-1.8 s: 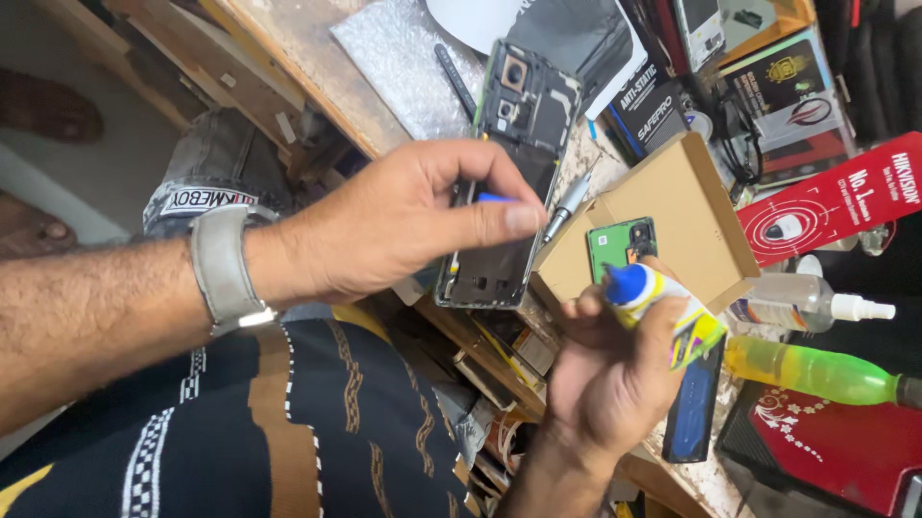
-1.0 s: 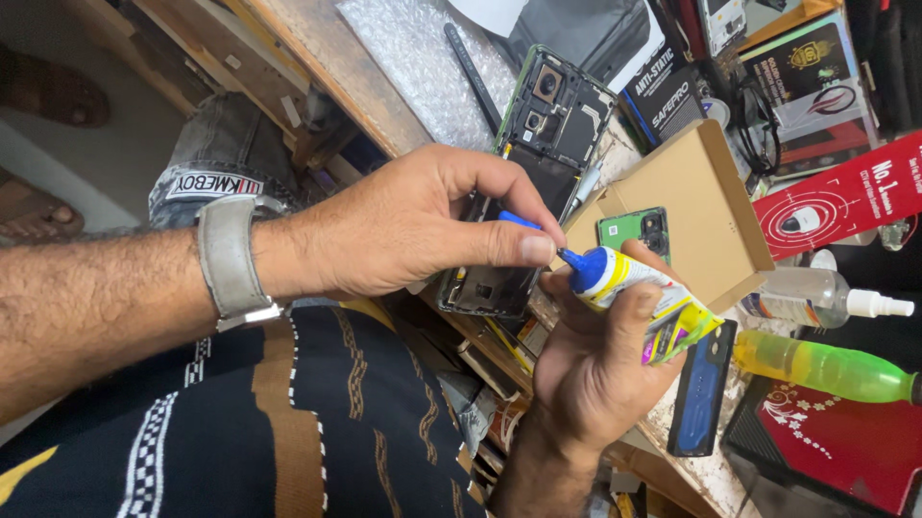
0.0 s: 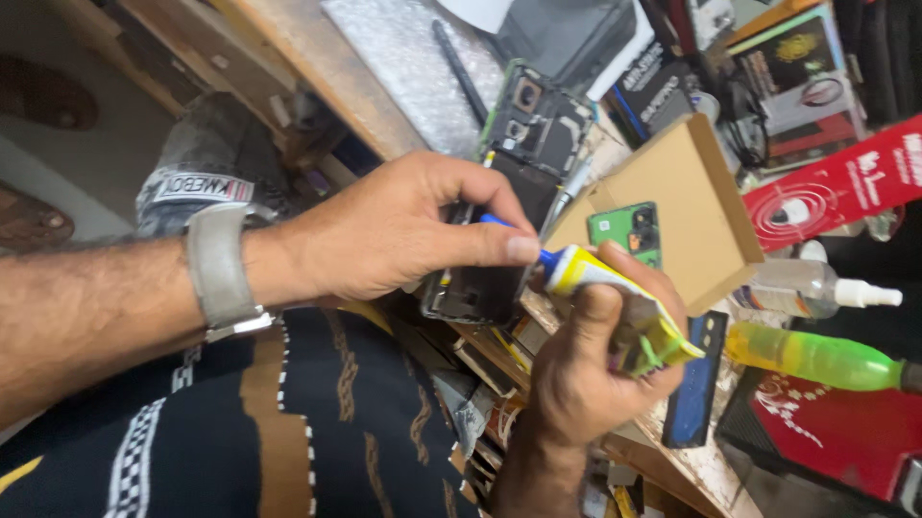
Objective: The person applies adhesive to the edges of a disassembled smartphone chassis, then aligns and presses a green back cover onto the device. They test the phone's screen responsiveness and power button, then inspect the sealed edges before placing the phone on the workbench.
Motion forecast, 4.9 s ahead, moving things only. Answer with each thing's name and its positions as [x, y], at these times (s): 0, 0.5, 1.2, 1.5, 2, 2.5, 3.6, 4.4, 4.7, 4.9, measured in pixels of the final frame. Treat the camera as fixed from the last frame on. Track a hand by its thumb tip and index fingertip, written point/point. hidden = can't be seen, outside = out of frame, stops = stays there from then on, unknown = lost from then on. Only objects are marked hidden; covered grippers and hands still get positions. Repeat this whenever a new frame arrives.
yellow glue tube: [622, 305] [883, 251] outside [576, 14] stops
blue glue cap: [497, 223] [849, 172] outside outside stops
open smartphone chassis: [516, 190] [519, 178] [409, 116] [404, 128] [481, 163] [501, 172] [525, 177] stops
green phone back cover: [627, 242] [627, 242] [627, 242] [627, 242] [640, 278] [823, 284] [527, 164] stops
left hand: [526, 253]/[524, 255] [546, 229]/[579, 57] [416, 152]/outside [415, 166]/outside [485, 196]/[481, 51] [505, 210]/[516, 125] [469, 134]/[539, 132] [474, 151]/[535, 143] [502, 176]/[533, 141] [503, 177]/[531, 149]
right hand: [604, 289]/[623, 264] [887, 232]/outside outside [698, 129]/[719, 124] [608, 299]/[671, 256] [814, 344]/[809, 284] [467, 229]/[540, 164] [465, 233]/[530, 159] [461, 237]/[525, 159] [462, 245]/[525, 165]

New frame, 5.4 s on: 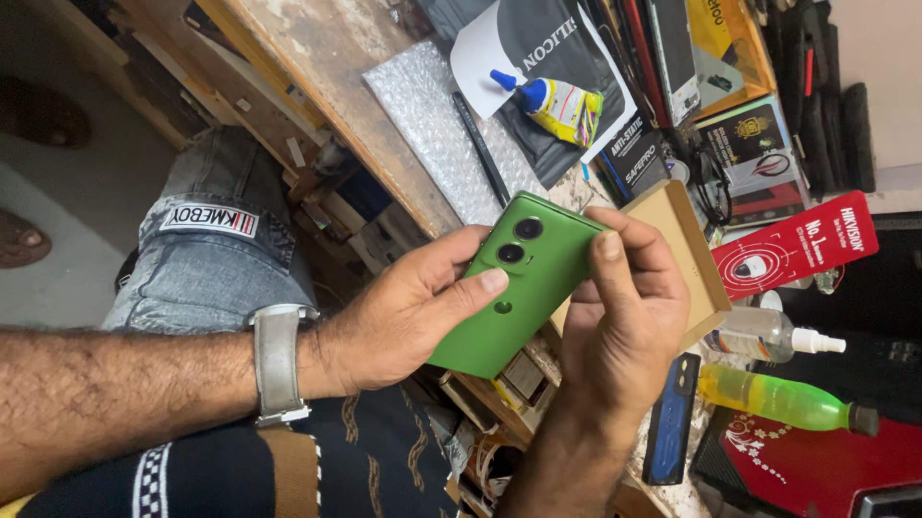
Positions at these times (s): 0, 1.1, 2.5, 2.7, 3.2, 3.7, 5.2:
open smartphone chassis: [513, 285] [512, 269] [520, 285] [518, 282] [631, 291] [645, 232] [525, 183]
green phone back cover: [513, 285] [513, 270] [522, 299] [520, 294] [638, 299] [653, 242] [529, 183]
left hand: [501, 274]/[534, 263] [485, 267]/[518, 246] [486, 307]/[522, 269] [476, 299]/[505, 272] [606, 281]/[615, 265] [680, 264]/[693, 236] [516, 142]/[538, 136]
right hand: [615, 239]/[609, 215] [596, 261]/[623, 226] [585, 337]/[596, 320] [564, 338]/[574, 324] [626, 342]/[644, 352] [673, 333]/[692, 339] [621, 282]/[616, 260]

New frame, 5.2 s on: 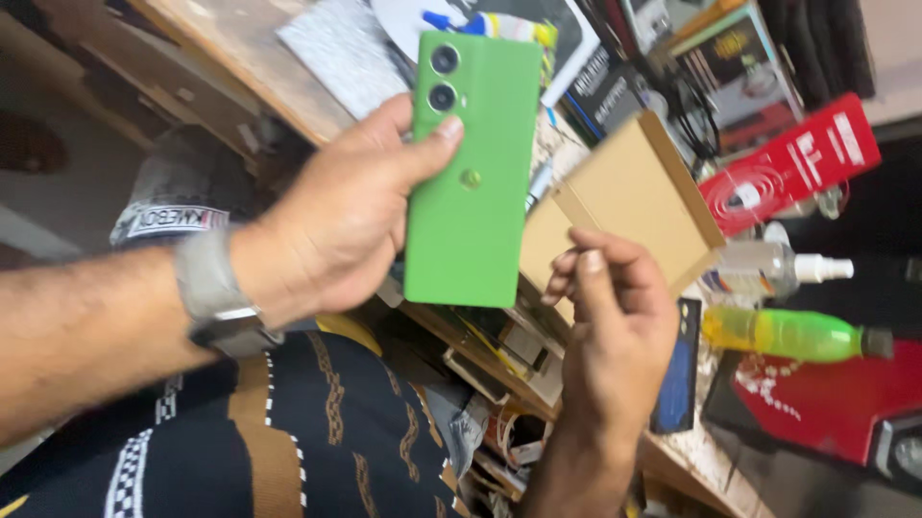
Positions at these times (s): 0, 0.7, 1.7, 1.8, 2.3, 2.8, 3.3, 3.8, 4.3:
open smartphone chassis: [471, 170] [415, 155] [431, 186] [431, 186] [427, 192] [426, 193] [422, 183] stops
green phone back cover: [471, 170] [414, 155] [381, 209] [383, 210] [380, 213] [382, 218] [375, 208] stops
left hand: [452, 128]/[479, 119] [434, 116]/[422, 96] [392, 171]/[427, 129] [393, 173]/[428, 130] [390, 182]/[427, 140] [395, 191]/[425, 139] [385, 181]/[419, 135] stops
right hand: [591, 258]/[584, 237] [495, 287]/[484, 229] [594, 269]/[591, 254] [590, 269]/[590, 255] [584, 273]/[586, 255] [578, 279]/[584, 260] [575, 276]/[586, 268] [536, 278]/[555, 260] [621, 285]/[637, 291]

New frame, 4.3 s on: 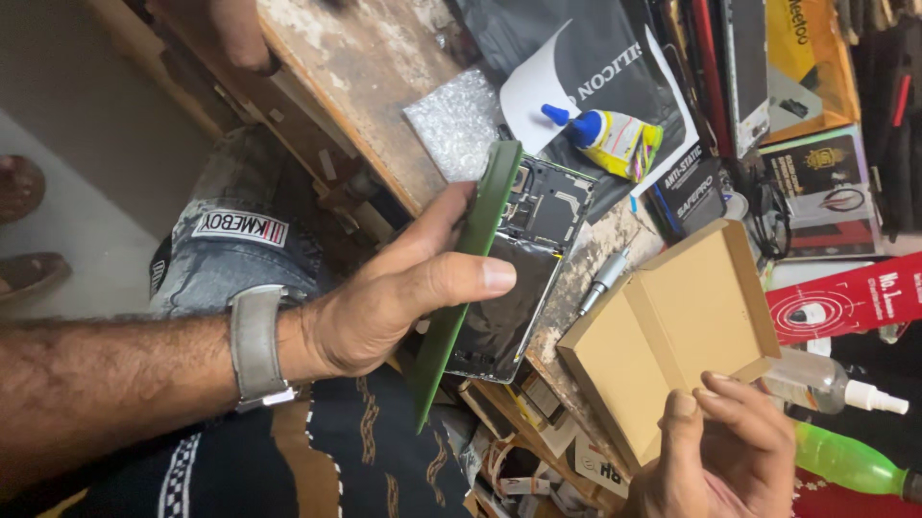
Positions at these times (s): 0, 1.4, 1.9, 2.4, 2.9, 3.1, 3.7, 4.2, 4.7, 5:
open smartphone chassis: [519, 268] [519, 272] [527, 294] [523, 301] [516, 308] [519, 308] [523, 307] [526, 310] [532, 298] [534, 299]
green phone back cover: [465, 282] [465, 286] [472, 307] [470, 309] [464, 299] [467, 304] [472, 299] [471, 305] [487, 282] [488, 284]
left hand: [490, 269]/[524, 208] [494, 269]/[524, 210] [507, 305]/[533, 237] [504, 293]/[534, 244] [496, 263]/[533, 249] [502, 270]/[534, 246] [506, 275]/[540, 253] [508, 277]/[530, 257] [522, 262]/[552, 240] [522, 266]/[551, 247]
right hand: [685, 394]/[702, 406] [674, 392]/[687, 395] [636, 294]/[656, 294] [635, 272]/[652, 277] [693, 366]/[721, 370] [686, 386]/[707, 393] [680, 388]/[695, 393] [658, 339]/[658, 330] [658, 342]/[675, 339] [660, 354]/[675, 361]

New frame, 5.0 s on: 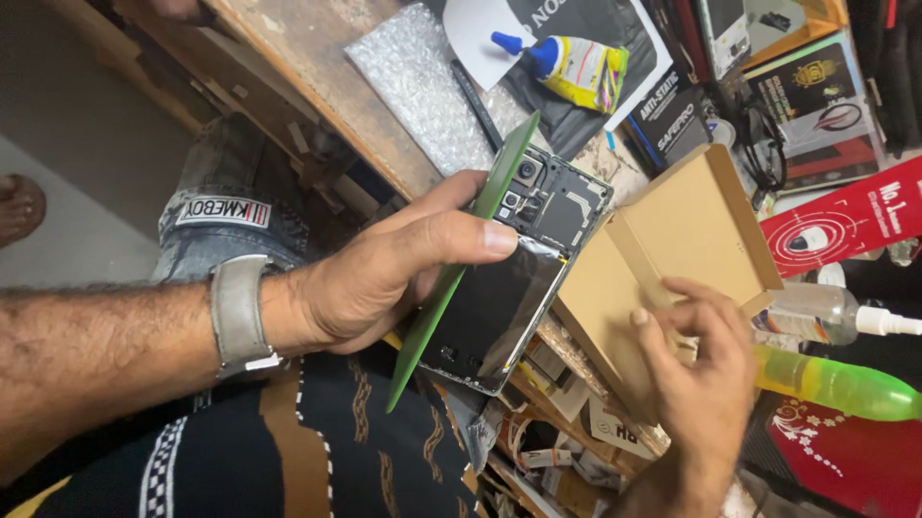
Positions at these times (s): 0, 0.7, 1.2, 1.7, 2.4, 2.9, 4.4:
open smartphone chassis: [510, 270] [507, 273] [519, 277] [520, 278] [522, 215] stops
green phone back cover: [461, 260] [453, 273] [463, 284] [465, 282] [519, 212] stops
left hand: [488, 236]/[525, 216] [492, 247]/[524, 207] [497, 265]/[528, 216] [502, 263]/[523, 212] [522, 216]/[506, 144] [525, 214]/[506, 140] [514, 191]/[530, 159]
right hand: [654, 315]/[669, 320] [699, 346]/[761, 342] [540, 372]/[603, 319] [539, 370]/[600, 318] [440, 324]/[544, 258] [459, 318]/[536, 260] [448, 321]/[495, 260]

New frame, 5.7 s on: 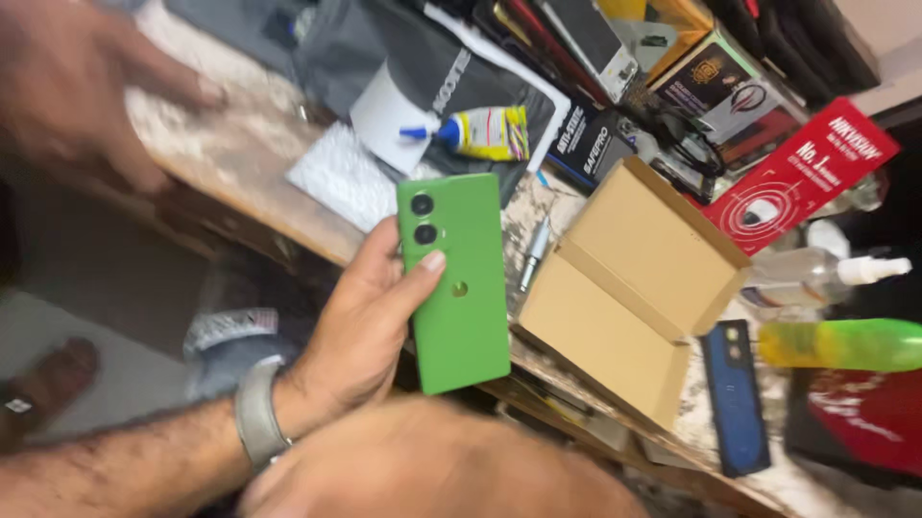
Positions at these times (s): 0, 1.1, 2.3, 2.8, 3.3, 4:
open smartphone chassis: [454, 283] [469, 190] [421, 280] [439, 271] [448, 279] [452, 286]
green phone back cover: [454, 283] [481, 191] [423, 277] [441, 267] [450, 276] [454, 283]
smartphone with green line on screen: hidden [458, 310] [393, 352] [405, 349] [395, 384] [409, 372]
left hand: [441, 261]/[453, 219] [452, 275]/[457, 226] [382, 311]/[407, 289] [388, 312]/[410, 293] [403, 337]/[427, 297] [395, 322]/[426, 304]
right hand: [509, 479]/[556, 343] [433, 412]/[558, 322] [340, 505]/[379, 315] [390, 512]/[442, 315] [362, 461]/[398, 273] outside/[448, 354]

